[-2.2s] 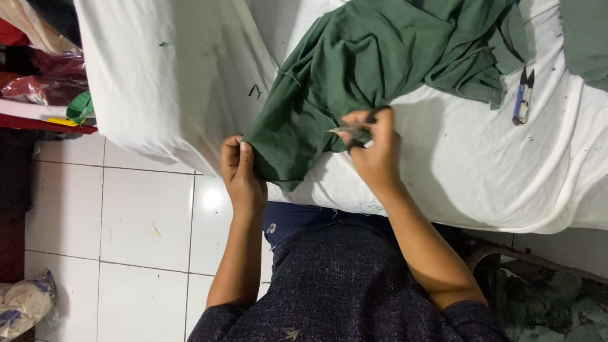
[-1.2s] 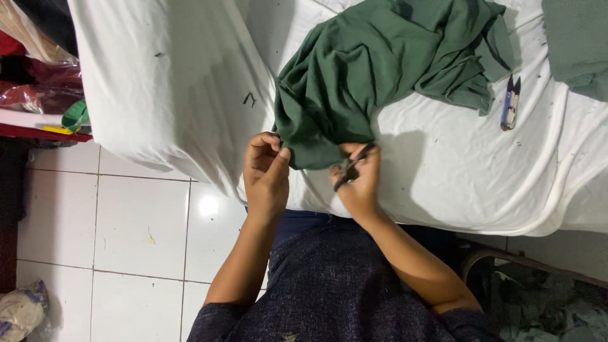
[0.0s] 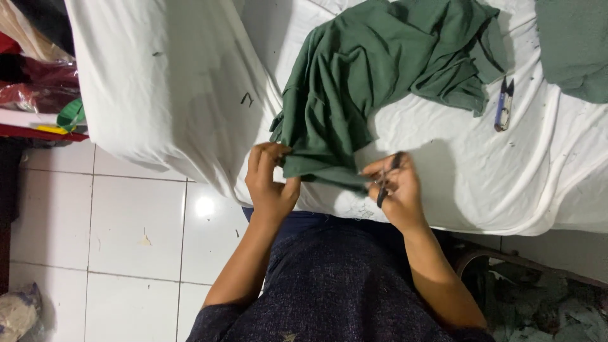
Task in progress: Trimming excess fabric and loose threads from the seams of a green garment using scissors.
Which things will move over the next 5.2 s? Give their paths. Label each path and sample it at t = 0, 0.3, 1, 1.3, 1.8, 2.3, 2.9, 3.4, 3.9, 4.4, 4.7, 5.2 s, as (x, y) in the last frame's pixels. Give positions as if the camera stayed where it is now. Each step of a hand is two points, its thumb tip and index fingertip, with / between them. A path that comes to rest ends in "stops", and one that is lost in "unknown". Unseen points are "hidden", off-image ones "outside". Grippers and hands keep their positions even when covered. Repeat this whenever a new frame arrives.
green garment: (371, 66) (374, 66) (369, 67) (366, 69) (366, 68) (365, 65) (381, 67) (366, 39) (356, 97) (337, 33) (350, 74) (341, 77)
black-handled scissors: (383, 177) (400, 99) (358, 108) (352, 110) (312, 111) (336, 114) (409, 71) outside (438, 72) (446, 76) (451, 79) (401, 92)
left hand: (290, 157)/(288, 151) (288, 175)/(304, 169) (274, 118)/(265, 108) (258, 129)/(260, 133) (280, 112)/(275, 110) (262, 179)/(257, 191) (331, 128)/(305, 101) (243, 78)/(237, 67) (318, 139)/(287, 90) (268, 73)/(259, 42) (297, 117)/(278, 78) (274, 127)/(279, 101)
right hand: (371, 183)/(389, 169) (378, 101)/(408, 92) (349, 109)/(367, 103) (341, 112)/(358, 107) (298, 117)/(314, 104) (315, 113)/(340, 104) (385, 75)/(418, 61) (475, 3)/outside (413, 81)/(450, 48) unknown

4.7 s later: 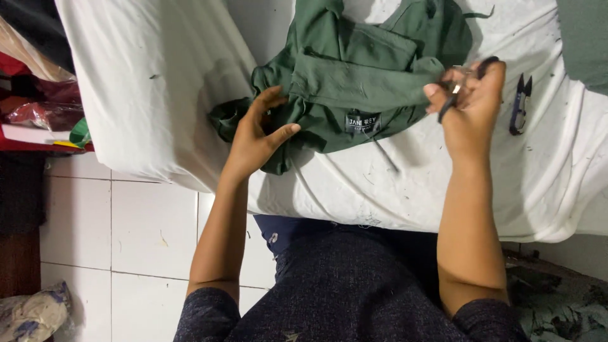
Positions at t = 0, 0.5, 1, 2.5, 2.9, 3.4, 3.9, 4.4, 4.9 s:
green garment: (351, 81) (342, 84) (353, 73) (344, 74) (345, 72) (343, 77) (339, 69) (346, 75) (340, 72)
black-handled scissors: (460, 84) (405, 98) (410, 123) (307, 95) (320, 95) (290, 102) (337, 85) (292, 99) (339, 93)
left hand: (298, 128)/(278, 87) (275, 138)/(279, 111) (349, 101)/(351, 89) (273, 108)/(264, 94) (257, 93)/(261, 95) (247, 132)/(250, 131) (265, 83)/(267, 85) (248, 84)/(252, 88) (272, 90)/(274, 76)
right hand: (430, 89)/(468, 76) (385, 107)/(415, 90) (376, 134)/(405, 100) (317, 114)/(324, 92) (318, 107)/(334, 90) (311, 113)/(306, 94) (325, 93)/(344, 88) (301, 108)/(308, 95) (323, 101)/(343, 94)

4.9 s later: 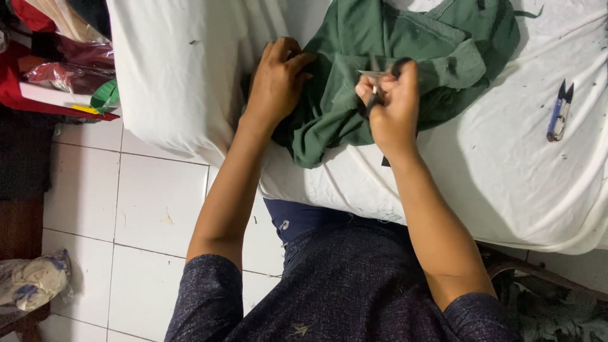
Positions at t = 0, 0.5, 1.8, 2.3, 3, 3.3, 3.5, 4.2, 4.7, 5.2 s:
green garment: (380, 59) (386, 68) (382, 68) (382, 56) (385, 65) (390, 64) (386, 62) (385, 66) stops
black-handled scissors: (380, 80) (424, 99) (407, 136) (356, 76) (392, 114) (477, 94) (426, 88) (503, 129) (458, 80) (484, 90)
left hand: (306, 71)/(311, 56) (294, 71)/(298, 78) (329, 94)/(333, 87) (305, 67)/(302, 71) (329, 200)/(325, 195) (355, 139)/(353, 106) (389, 109)/(382, 75) (326, 83)/(330, 71) (388, 50)/(396, 40) (376, 49)/(382, 46)
right hand: (361, 87)/(386, 81) (392, 102)/(424, 94) (368, 132)/(392, 125) (351, 87)/(363, 73) (368, 108)/(396, 101) (454, 88)/(496, 87) (442, 87)/(449, 64) (479, 115)/(502, 121) (437, 84)/(468, 77) (460, 86)/(485, 90)

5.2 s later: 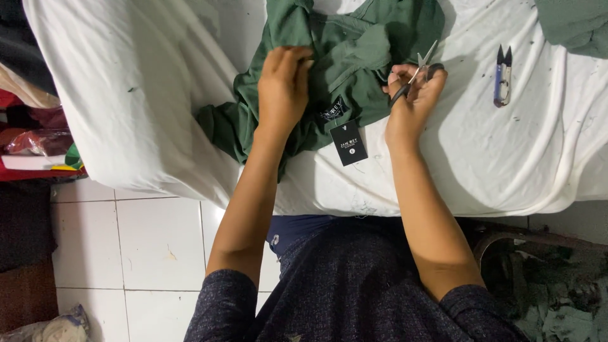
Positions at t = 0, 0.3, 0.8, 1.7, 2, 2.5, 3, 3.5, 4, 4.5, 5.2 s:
black-handled scissors: (417, 74) (413, 76) (420, 80) (421, 80) (409, 57) (426, 91) (411, 109) (367, 99) (403, 144) (391, 61) (400, 52)
left hand: (303, 59)/(307, 55) (318, 53)/(323, 51) (297, 118)/(305, 124) (299, 92)/(297, 93) (294, 111)/(289, 107) (316, 93)/(312, 63) (324, 83)/(330, 76) (332, 87)/(335, 84) (333, 89)/(336, 91) (330, 92)/(332, 97) (329, 91)/(330, 98)
right hand: (395, 75)/(418, 74) (393, 79)/(416, 76) (400, 75)/(426, 76) (400, 79)/(425, 81) (403, 73)/(427, 60) (398, 102)/(440, 77) (385, 104)/(403, 97) (346, 95)/(368, 90) (380, 158)/(394, 137) (391, 73)/(414, 60) (398, 65)/(414, 50)

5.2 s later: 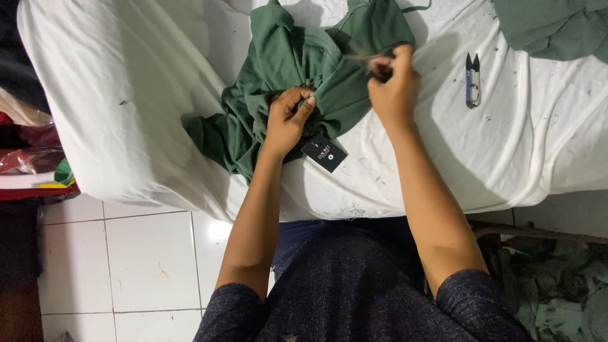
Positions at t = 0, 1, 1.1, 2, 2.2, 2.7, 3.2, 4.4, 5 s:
green garment: (299, 81) (305, 81) (304, 79) (296, 72) (299, 42) (307, 81) (301, 86) (308, 86) (302, 90)
black-handled scissors: (376, 60) (360, 205) (399, 167) (367, 16) (485, 17) (416, 130) (398, 115) (412, 140) (316, 110)
left hand: (313, 97)/(314, 104) (290, 98)/(289, 70) (287, 93)/(276, 53) (241, 114)/(239, 90) (196, 96)/(192, 70) (286, 137)/(281, 98) (295, 151)/(286, 146) (304, 120)/(292, 97) (296, 140)/(293, 128)
right hand: (376, 72)/(388, 58) (347, 221)/(355, 199) (366, 186)/(384, 168) (369, 39)/(386, 13) (437, 22)/(486, 9) (389, 133)/(415, 105) (373, 115)/(394, 106) (390, 152)/(404, 133) (317, 122)/(329, 106)

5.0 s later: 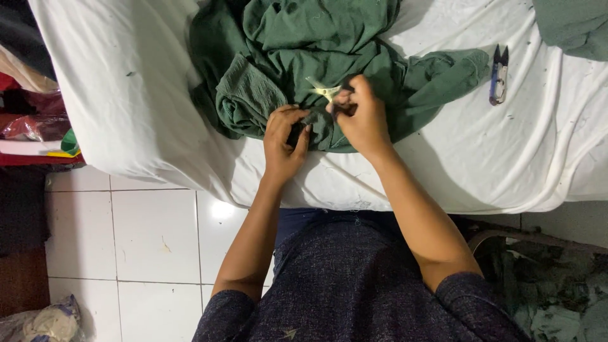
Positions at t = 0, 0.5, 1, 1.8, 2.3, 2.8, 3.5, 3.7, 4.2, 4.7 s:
black-handled scissors: (331, 94) (396, 157) (326, 108) (388, 37) (414, 102) (403, 5) (458, 11) (428, 20) (456, 11) (450, 86)
left hand: (308, 124)/(306, 111) (298, 133)/(308, 129) (299, 135)/(310, 129) (320, 23)/(312, 4) (302, 16)/(302, 20) (319, 206)/(316, 191) (342, 112)/(347, 97) (346, 100)/(352, 85) (340, 112)/(341, 93) (319, 141)/(321, 118)
right hand: (331, 107)/(345, 90) (385, 178)/(378, 147) (325, 121)/(337, 100) (378, 57)/(404, 41) (393, 110)/(403, 97) (384, 20)/(422, 7) (444, 27)/(462, 24) (407, 29)/(440, 15) (435, 20)/(460, 15) (430, 103)/(455, 68)

